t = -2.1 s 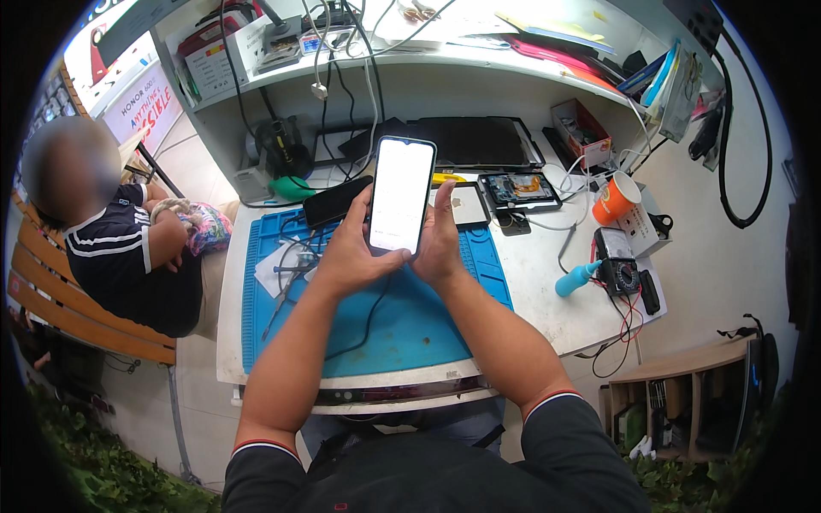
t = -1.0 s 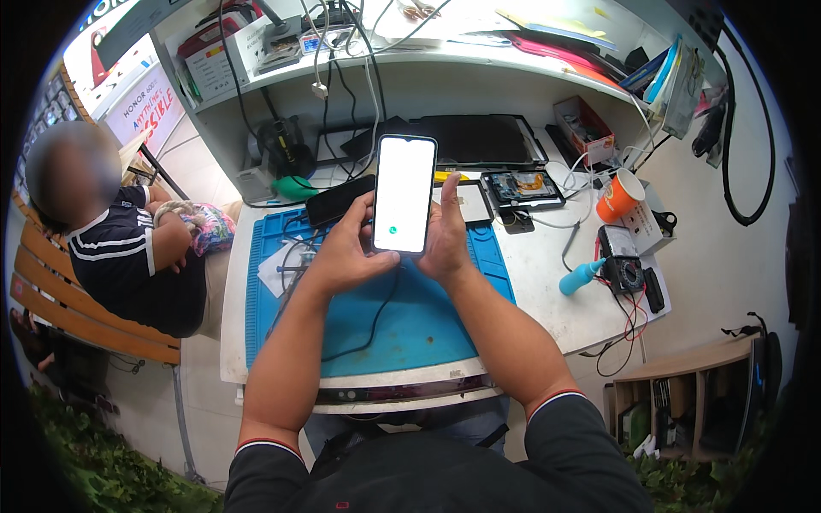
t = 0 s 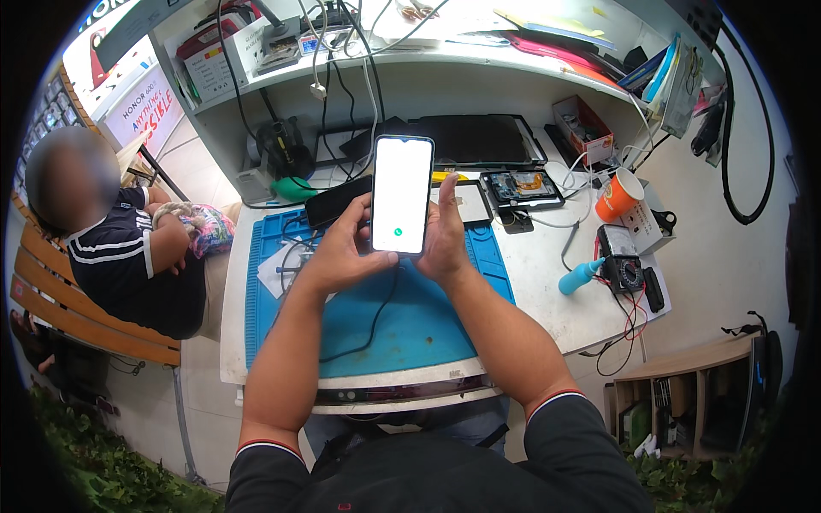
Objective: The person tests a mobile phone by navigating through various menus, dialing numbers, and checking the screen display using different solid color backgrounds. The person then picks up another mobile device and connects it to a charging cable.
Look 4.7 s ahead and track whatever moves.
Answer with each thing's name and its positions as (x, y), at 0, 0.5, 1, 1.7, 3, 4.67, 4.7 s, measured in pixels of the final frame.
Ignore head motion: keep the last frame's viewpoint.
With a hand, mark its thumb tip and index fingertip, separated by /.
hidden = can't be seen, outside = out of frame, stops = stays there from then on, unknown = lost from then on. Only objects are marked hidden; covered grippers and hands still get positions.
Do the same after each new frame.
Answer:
smartphone with light-edged case: (402, 195) (401, 196) (399, 197) (386, 207) (389, 201) (404, 192) (405, 193)
left hand: (393, 259)/(383, 196) (397, 261)/(385, 195) (397, 256)/(385, 199) (390, 221)/(368, 177) (387, 246)/(360, 167) (401, 261)/(371, 168) (401, 260)/(370, 168)
right hand: (458, 176)/(382, 180) (459, 176)/(386, 177) (456, 177)/(381, 181) (440, 182)/(374, 185) (427, 181)/(369, 186) (449, 176)/(389, 174) (449, 176)/(389, 174)

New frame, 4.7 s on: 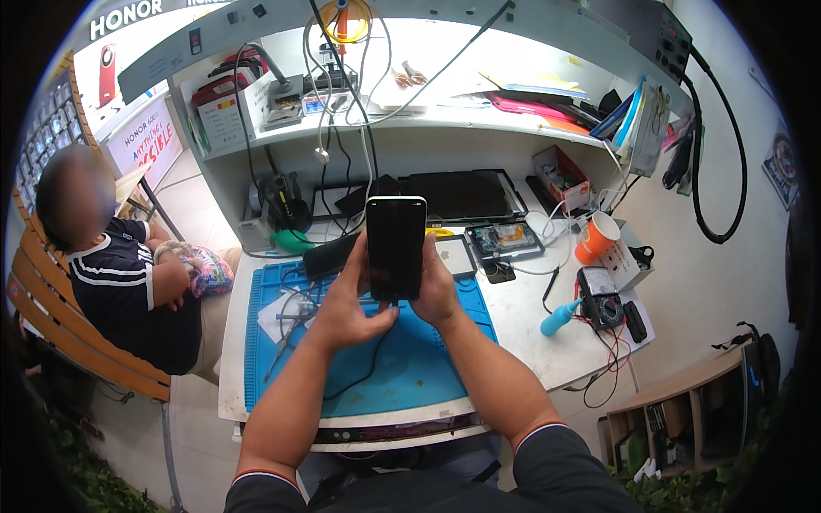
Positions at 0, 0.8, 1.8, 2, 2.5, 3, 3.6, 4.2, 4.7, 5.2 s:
right hand: (435, 233)/(381, 232) (436, 230)/(382, 229) (428, 225)/(373, 230) (427, 227)/(374, 231) (428, 229)/(377, 231) (432, 229)/(385, 228) (422, 237)/(377, 233) stops

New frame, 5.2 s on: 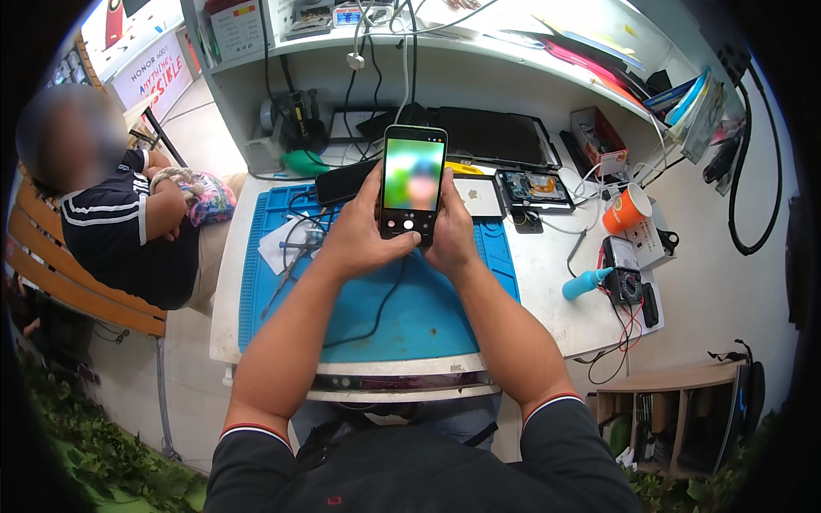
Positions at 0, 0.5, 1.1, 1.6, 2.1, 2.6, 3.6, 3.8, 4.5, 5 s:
smartphone with light-edged case: (412, 185) (411, 185) (413, 185) (413, 184) (411, 185) (415, 185) (413, 185) (413, 185) (412, 185) (447, 164)
left hand: (415, 238)/(392, 159) (416, 239)/(389, 160) (408, 245)/(390, 163) (407, 240)/(387, 159) (411, 239)/(389, 160) (403, 246)/(388, 157) (402, 247)/(389, 159) (404, 247)/(389, 159) (407, 246)/(396, 161) (396, 235)/(375, 199)
right hand: (450, 170)/(403, 166) (450, 171)/(406, 163) (451, 171)/(400, 166) (448, 171)/(401, 164) (447, 172)/(401, 164) (449, 170)/(402, 162) (448, 170)/(399, 164) (448, 171)/(399, 164) (449, 170)/(401, 163) (481, 159)/(418, 145)

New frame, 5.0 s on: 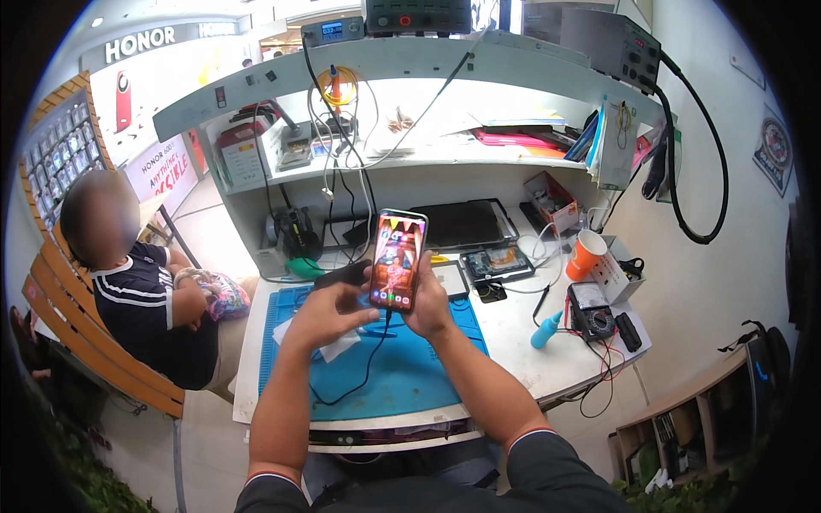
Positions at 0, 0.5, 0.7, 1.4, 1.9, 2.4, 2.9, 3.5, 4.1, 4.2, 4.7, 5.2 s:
smartphone with light-edged case: (398, 260) (429, 259) (445, 256) (267, 309) (243, 293) (232, 287) (218, 283) (225, 252) stops
dark smartphone with round camera module: (363, 231) (363, 231) (363, 231) (363, 231) (363, 231) (363, 231) (363, 231) (363, 231) (376, 222) (367, 221) (379, 275) (305, 366)
black charging cable: (357, 389) (313, 401) (353, 410) (353, 410) (353, 410) (353, 410) (353, 410) (353, 410) (353, 410) (353, 410) (353, 410) (363, 406)
left hand: (375, 318)/(358, 293) (406, 334)/(401, 329) (402, 345)/(385, 321) (278, 349)/(267, 312) (247, 329)/(242, 297) (239, 320)/(233, 291) (220, 310)/(213, 291) (379, 315)/(377, 274) (368, 245)/(358, 217) (365, 242)/(354, 211) (366, 309)/(376, 292) (280, 374)/(336, 366)
right hand: (430, 250)/(382, 248) (468, 255)/(422, 241) (479, 256)/(438, 240) (319, 364)/(304, 360) (432, 393)/(425, 382) (433, 390)/(426, 382) (417, 369)/(414, 374) (415, 268)/(423, 285) (432, 270)/(440, 284) (430, 270)/(440, 284) (409, 304)/(405, 293) (413, 350)/(410, 347)

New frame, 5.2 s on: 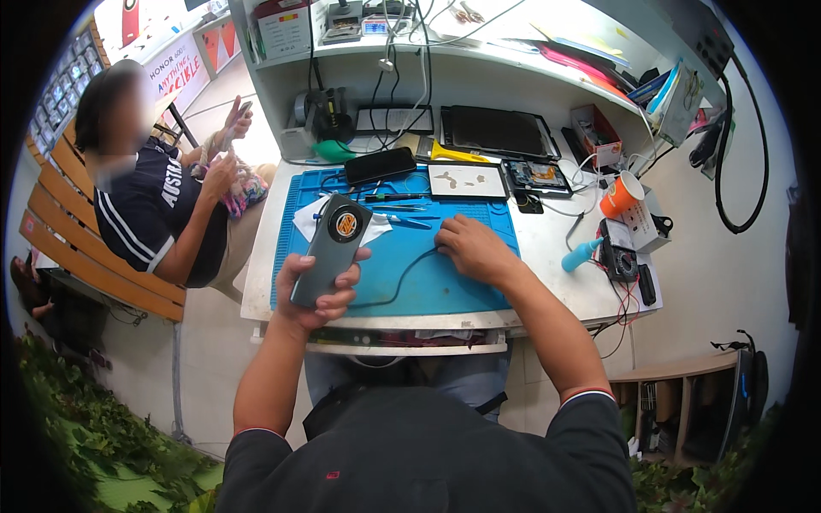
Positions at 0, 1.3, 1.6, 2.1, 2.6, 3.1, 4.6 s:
dark smartphone with round camera module: (331, 251) (398, 225) (406, 229) (410, 231) (442, 244) (515, 235) (490, 217)
black charging cable: (389, 301) (439, 210) (440, 209) (440, 187) (429, 209) (433, 221) (350, 292)
left hand: (303, 259)/(365, 254) (425, 271)/(384, 202) (425, 277)/(385, 197) (427, 278)/(386, 200) (424, 265)/(405, 208) (417, 247)/(405, 233) (455, 257)/(448, 267)
right hand: (443, 247)/(441, 244) (420, 239)/(407, 235) (427, 245)/(413, 241) (433, 247)/(416, 243) (474, 233)/(427, 229) (548, 235)/(498, 227) (526, 218)/(483, 196)

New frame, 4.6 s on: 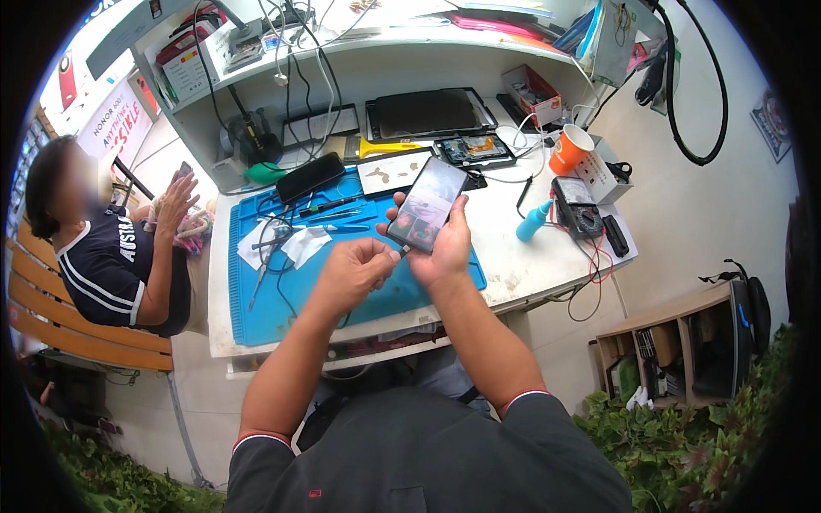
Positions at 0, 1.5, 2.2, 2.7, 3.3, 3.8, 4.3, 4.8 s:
dark smartphone with round camera module: (427, 205) (404, 201) (402, 204) (398, 198) (376, 162) stops
black charging cable: (295, 314) (343, 330) (348, 330) (344, 331) (344, 308) stops
left hand: (397, 254)/(393, 266) (378, 254)/(380, 268) (383, 268)/(384, 274) (380, 258)/(381, 266) (364, 211)/(364, 226) stops
right hand: (466, 197)/(417, 184) (449, 195)/(376, 199) (456, 201)/(381, 195) (452, 190)/(380, 184) (421, 149)/(359, 150) (427, 142)/(356, 146) (426, 145)/(355, 149) (425, 143)/(362, 146)

